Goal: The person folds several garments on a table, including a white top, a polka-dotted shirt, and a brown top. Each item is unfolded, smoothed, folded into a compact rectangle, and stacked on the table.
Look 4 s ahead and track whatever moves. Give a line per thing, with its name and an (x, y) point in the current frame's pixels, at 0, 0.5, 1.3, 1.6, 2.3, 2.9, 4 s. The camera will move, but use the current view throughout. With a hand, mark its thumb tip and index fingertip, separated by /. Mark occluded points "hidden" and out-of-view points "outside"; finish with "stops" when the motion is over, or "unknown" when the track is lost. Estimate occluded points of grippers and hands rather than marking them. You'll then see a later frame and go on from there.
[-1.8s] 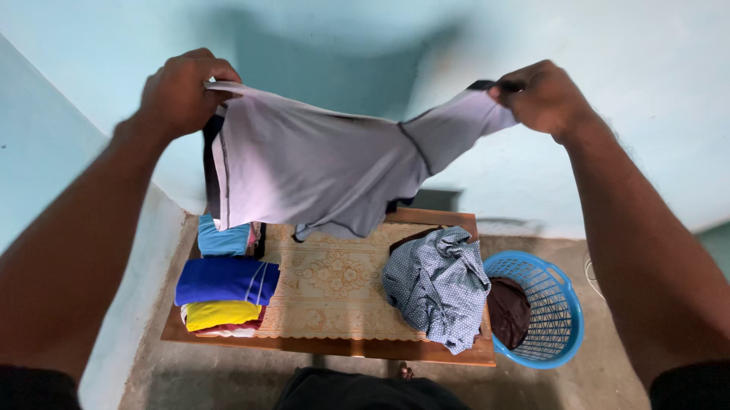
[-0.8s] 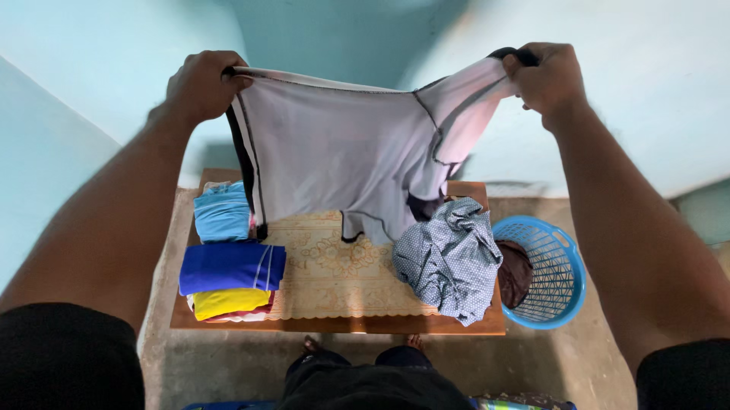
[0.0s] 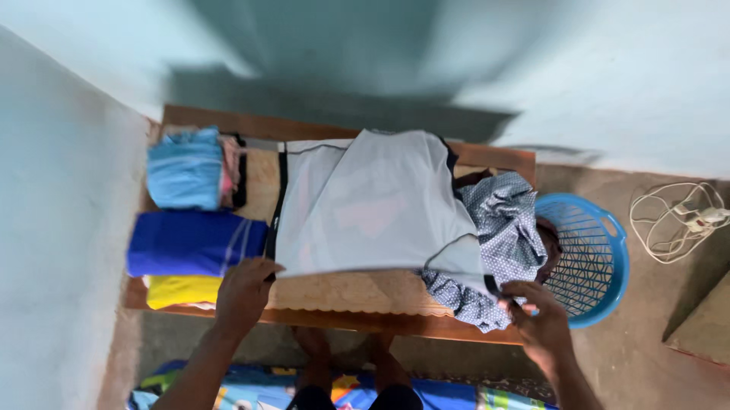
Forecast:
white top with black trim: (374, 207) (385, 213) (370, 205) (370, 194) (363, 189) (369, 219) (377, 223)
left hand: (271, 279)/(278, 269) (282, 267)/(277, 260) (283, 290)/(292, 279) (296, 229)/(296, 218) (281, 183)/(280, 176) (292, 256)/(294, 248) (290, 251)/(279, 255)
right hand: (502, 304)/(504, 291) (498, 239)/(498, 231) (462, 247)/(450, 240) (432, 155)/(440, 142) (418, 117)/(415, 101) (439, 186)/(447, 169) (336, 250)/(344, 214)

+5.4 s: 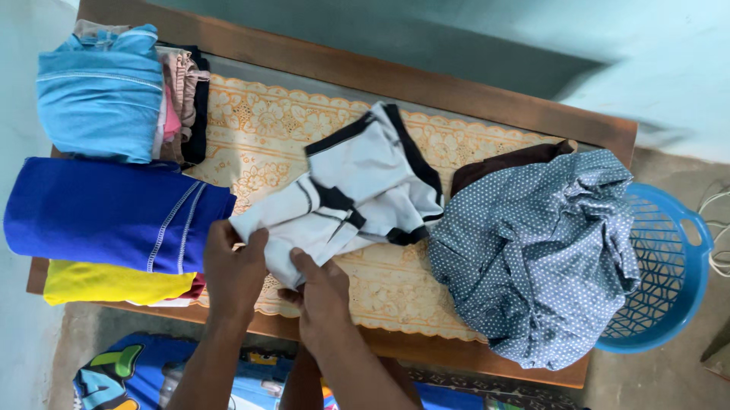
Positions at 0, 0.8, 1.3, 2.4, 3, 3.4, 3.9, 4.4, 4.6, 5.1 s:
white top with black trim: (342, 194) (369, 154) (375, 154) outside (60, 214) (98, 224) (75, 270) stops
blue polka-dotted shirt: (534, 256) (534, 256) (534, 256) (534, 256) (534, 256) (534, 256) (516, 264) outside hidden hidden
left hand: (266, 227)/(250, 226) (360, 186)/(359, 149) (316, 199)/(309, 172) outside (67, 197)/(50, 159) (77, 206)/(72, 170) (201, 243)/(165, 210) (641, 298)/outside unknown
right hand: (297, 249)/(303, 243) (361, 193)/(374, 151) (358, 213)/(371, 159) (54, 208)/(84, 180) (78, 201)/(89, 151) (269, 247)/(277, 208) (521, 316)/(533, 299) outside unknown

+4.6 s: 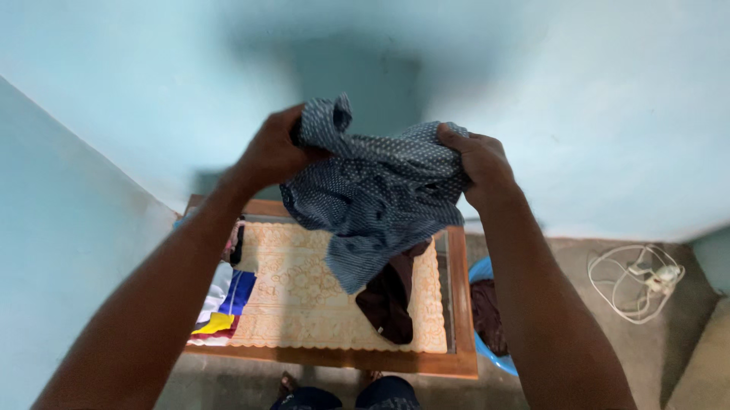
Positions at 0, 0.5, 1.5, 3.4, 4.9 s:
blue polka-dotted shirt: (374, 194) (332, 143) (266, 153) (290, 151) (454, 130)
left hand: (334, 154)/(333, 116) (119, 11)/(150, 27) outside outside (346, 209)/(341, 167)
right hand: (444, 126)/(437, 138) (517, 90)/(511, 90) (409, 174)/(412, 167) (448, 151)/(440, 146) unknown

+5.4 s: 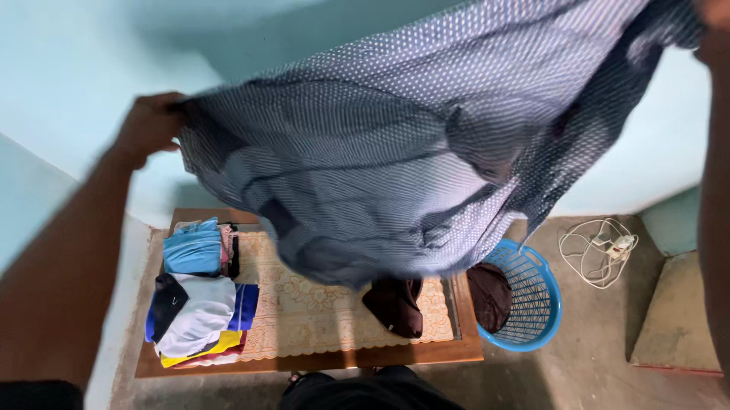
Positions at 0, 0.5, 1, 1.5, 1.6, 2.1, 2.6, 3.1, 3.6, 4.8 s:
blue polka-dotted shirt: (411, 154) (352, 89) (354, 251) (362, 257) (366, 251) (353, 217) (360, 212) (377, 210) (368, 276) (376, 243)
left hand: (187, 115)/(192, 100) (110, 29)/(113, 11) (229, 308)/(245, 285) (251, 312)/(256, 297) (249, 277)/(254, 262) (292, 249)/(286, 257) (268, 239)/(268, 242) (237, 246)/(241, 239) (253, 315)/(257, 312) (358, 241)/(348, 225)

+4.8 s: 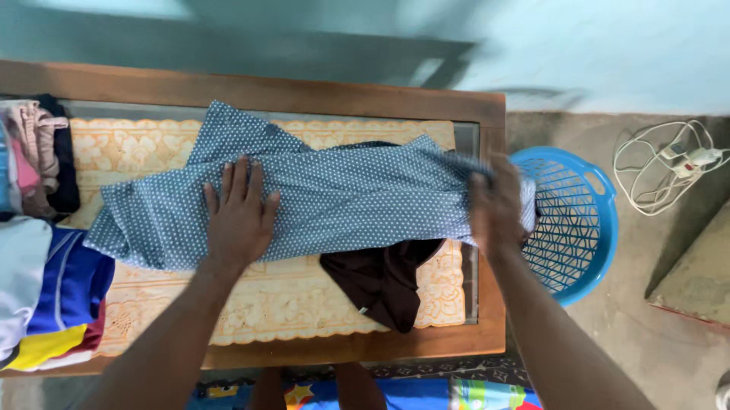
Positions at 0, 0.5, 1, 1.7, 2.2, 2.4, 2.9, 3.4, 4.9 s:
blue polka-dotted shirt: (319, 199) (335, 198) (320, 193) (224, 206) (136, 206) (140, 230) (124, 210) outside outside
left hand: (283, 197)/(266, 162) (488, 221)/(475, 178) (468, 239)/(433, 160) (292, 238)/(269, 210) (216, 238)/(229, 213) (108, 298)/(145, 274) (192, 241)/(173, 211) outside outside
right hand: (477, 183)/(499, 162) (509, 212)/(511, 231) (431, 177)/(451, 145) (337, 215)/(371, 209) (180, 252)/(195, 213) (93, 300)/(109, 257) (216, 221)/(251, 186) outside/(19, 190) (52, 282)/(57, 247)

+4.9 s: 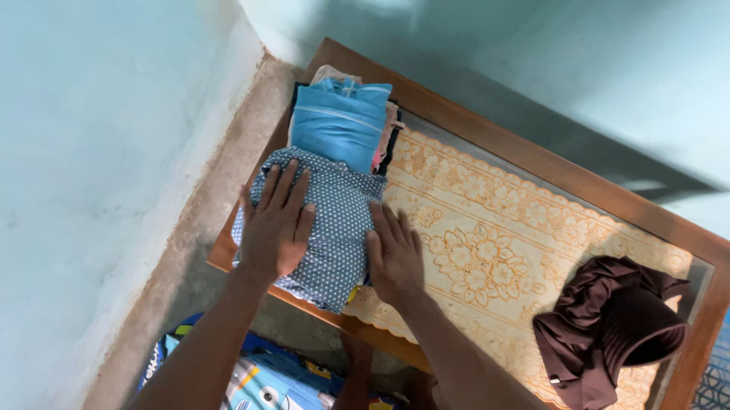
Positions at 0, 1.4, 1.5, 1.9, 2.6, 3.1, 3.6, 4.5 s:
dark brown garment: (610, 328) outside outside outside outside outside outside outside
left hand: (308, 206)/(300, 171) (727, 401)/(651, 362) outside (664, 371)/(656, 337) outside outside outside (551, 54)/(555, 52)

